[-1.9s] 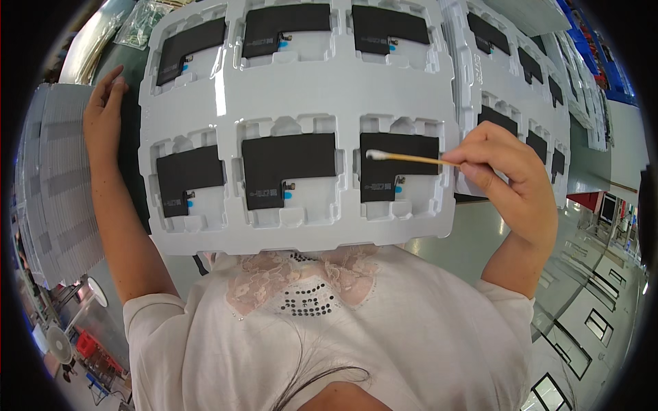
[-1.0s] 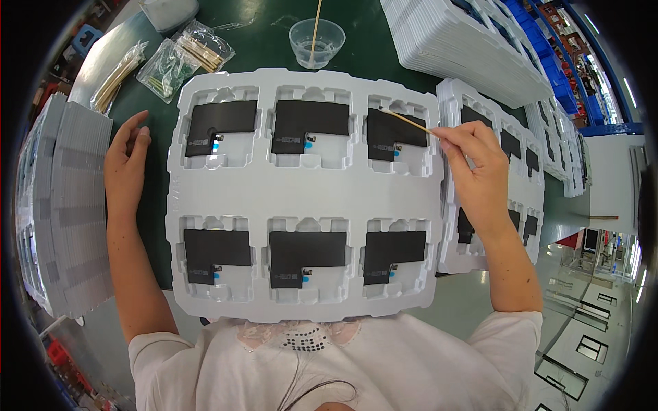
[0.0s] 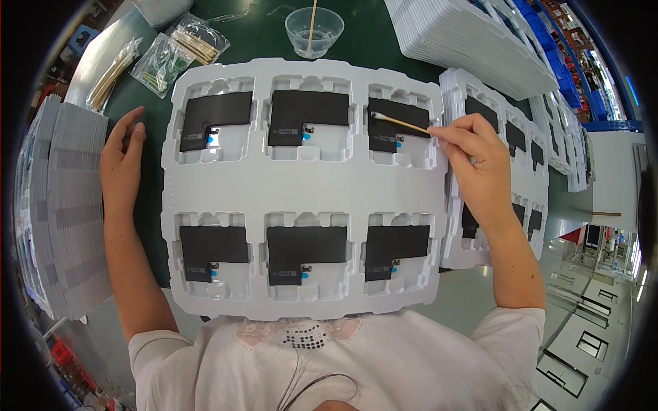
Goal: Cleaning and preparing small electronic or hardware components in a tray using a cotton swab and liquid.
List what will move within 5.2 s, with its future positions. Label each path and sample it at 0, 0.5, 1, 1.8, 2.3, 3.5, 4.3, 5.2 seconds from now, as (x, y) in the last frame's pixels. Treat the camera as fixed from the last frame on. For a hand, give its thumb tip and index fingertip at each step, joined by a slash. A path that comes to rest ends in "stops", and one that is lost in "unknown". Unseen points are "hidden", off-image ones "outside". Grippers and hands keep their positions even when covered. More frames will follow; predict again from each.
wooden cotton swab: (403, 124) (404, 131) (404, 136) (410, 114) (414, 116) (344, 109) (326, 104) (338, 98)
right hand: (447, 144)/(434, 131) (449, 149)/(436, 140) (449, 151)/(436, 142) (453, 140)/(441, 128) (458, 140)/(448, 131) (390, 128)/(380, 118) (375, 119)/(364, 110) (386, 122)/(373, 112)

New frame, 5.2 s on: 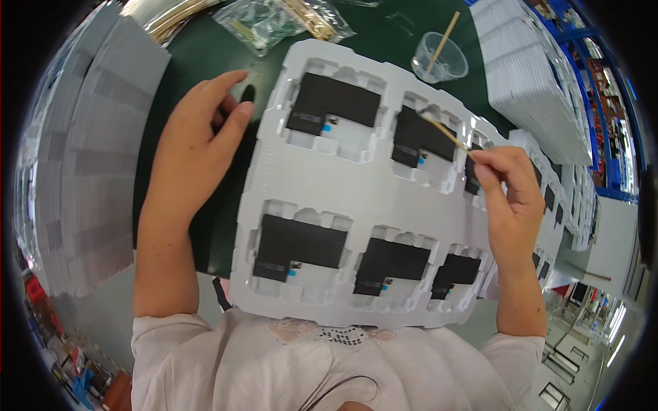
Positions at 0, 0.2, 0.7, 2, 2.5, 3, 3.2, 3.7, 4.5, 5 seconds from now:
wooden cotton swab: (448, 134) (448, 132) (533, 172) hidden (562, 247) hidden hidden hidden hidden hidden
white plastic tray of batteries: (386, 200) (386, 200) (389, 198) (490, 180) (517, 198) (519, 199) (520, 198) (518, 198) stops
left hand: (246, 108)/(243, 80) (245, 107)/(248, 86) (269, 151)/(253, 146) (451, 180)/(428, 117) (509, 211)/(498, 171) (502, 213)/(496, 178) (503, 206)/(499, 172) (506, 212)/(497, 180) (501, 212)/(493, 177) (502, 217)/(491, 186)
right hand: (481, 171)/(476, 159) (480, 168)/(475, 157) (526, 202)/(516, 196) (564, 259)/(559, 247) (547, 254)/(549, 253) (558, 249)/(551, 250) (560, 249)/(553, 249) stops

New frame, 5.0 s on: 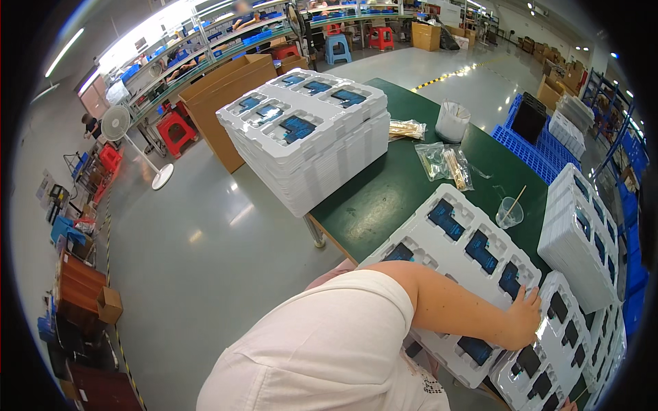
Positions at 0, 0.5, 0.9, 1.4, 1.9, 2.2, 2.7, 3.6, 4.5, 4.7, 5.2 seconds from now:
wooden cotton swab: hidden (581, 399) (582, 393) (584, 348) (552, 247) (527, 221) (528, 222) (530, 228) (530, 228) (530, 224) (545, 217)
white plastic tray of batteries: (547, 345) (547, 358) (548, 358) (546, 353) stops
left hand: (531, 341)/(530, 319) (533, 338)/(521, 321) (533, 334)/(515, 322) (509, 302)/(508, 291) (450, 178)/(448, 177) (453, 183)/(451, 180) (456, 193)/(454, 191) (456, 191)/(455, 188) unknown
right hand: (575, 402)/(572, 402) (571, 408)/(572, 407) (572, 403)/(572, 402) (584, 364)/(581, 362) (563, 264)/(560, 268) (543, 222)/(542, 225) (538, 222)/(537, 226) (544, 230)/(545, 237) (541, 228)/(543, 228) (545, 226)/(548, 231) (546, 234)/(548, 242)

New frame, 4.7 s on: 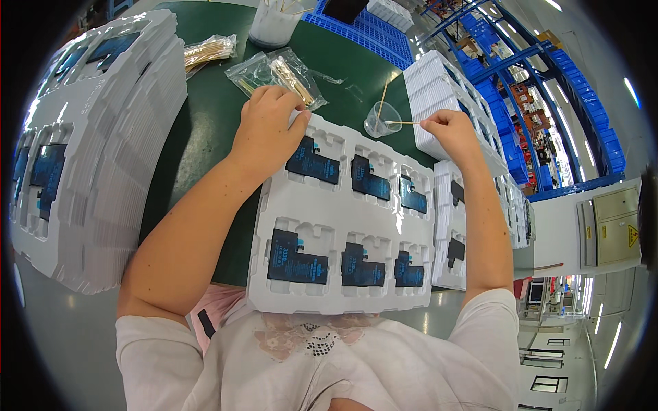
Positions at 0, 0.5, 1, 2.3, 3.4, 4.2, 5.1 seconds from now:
wooden cotton swab: (402, 122) (424, 115) (403, 130) (397, 151) (361, 149) (366, 186) (418, 180)
left hand: (303, 114)/(298, 107) (302, 114)/(299, 107) (300, 112)/(294, 105) (303, 157)/(302, 125) (285, 176)/(321, 148) (300, 183)/(320, 144) (294, 166)/(310, 136)
right hand: (424, 124)/(427, 127) (431, 135)/(432, 141) (424, 136)/(426, 140) (411, 174)/(408, 170) (364, 176)/(359, 154) (372, 177)/(378, 170) (411, 195)/(406, 173)

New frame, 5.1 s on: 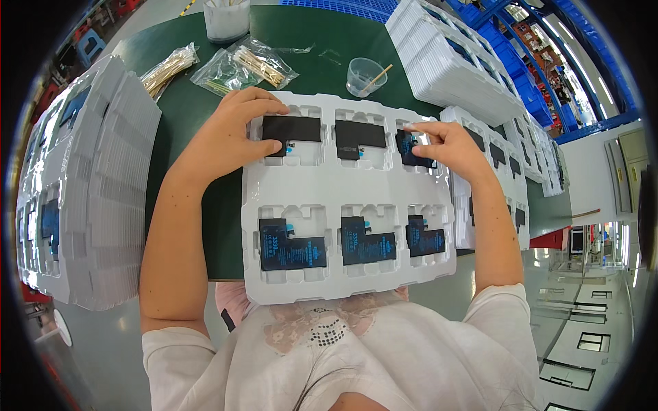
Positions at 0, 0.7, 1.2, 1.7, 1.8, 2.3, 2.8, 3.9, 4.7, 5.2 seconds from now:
wooden cotton swab: (422, 134) (437, 141) (448, 146) (430, 150) (427, 147) (429, 141) (421, 150) (320, 219) (389, 211) (429, 206)
black L-shaped battery: (413, 151) (429, 138) (414, 149) stops
black L-shaped battery: (290, 249) (290, 249) (290, 249) (290, 249) (290, 249) (290, 249) (290, 249) (302, 222) (294, 242) (301, 231)
left hand: (273, 150)/(283, 116) (298, 139)/(298, 109) (272, 136)/(276, 107) (273, 136)/(278, 110) (273, 136)/(279, 110) (270, 134)/(277, 108) (277, 138)/(282, 111) (281, 92)/(278, 87) (288, 274)/(298, 230) (277, 269)/(296, 216)
right hand: (416, 152)/(407, 128) (433, 147)/(434, 132) (438, 164)/(436, 142) (435, 167)/(425, 143) (434, 165)/(425, 141) (432, 152)/(429, 132) (412, 168)/(413, 144) (319, 236)/(322, 216) (458, 196)/(453, 183) (411, 213)/(409, 198)

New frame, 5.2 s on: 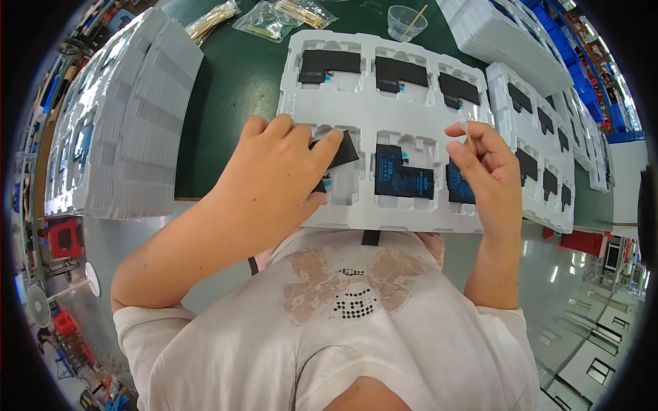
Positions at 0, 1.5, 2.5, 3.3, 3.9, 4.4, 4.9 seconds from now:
wooden cotton swab: (470, 142) (390, 180) (508, 171) (474, 167) (475, 196) (476, 183) (472, 183)
black L-shaped battery: (334, 154) (323, 158) hidden (299, 148) stops
black L-shaped battery: (402, 177) (406, 140) (420, 170) (409, 166) stops
left hand: (306, 193)/(330, 137) (294, 192)/(313, 143) (380, 187)/(418, 155) (384, 191)/(409, 154) (378, 194)/(410, 159) (394, 194)/(422, 160) (389, 188)/(413, 154)
right hand: (450, 145)/(449, 132) (409, 193)/(421, 172) (494, 168)/(489, 169) (475, 185)/(481, 167) (475, 206)/(474, 170) (479, 195)/(475, 162) (473, 194)/(479, 167)

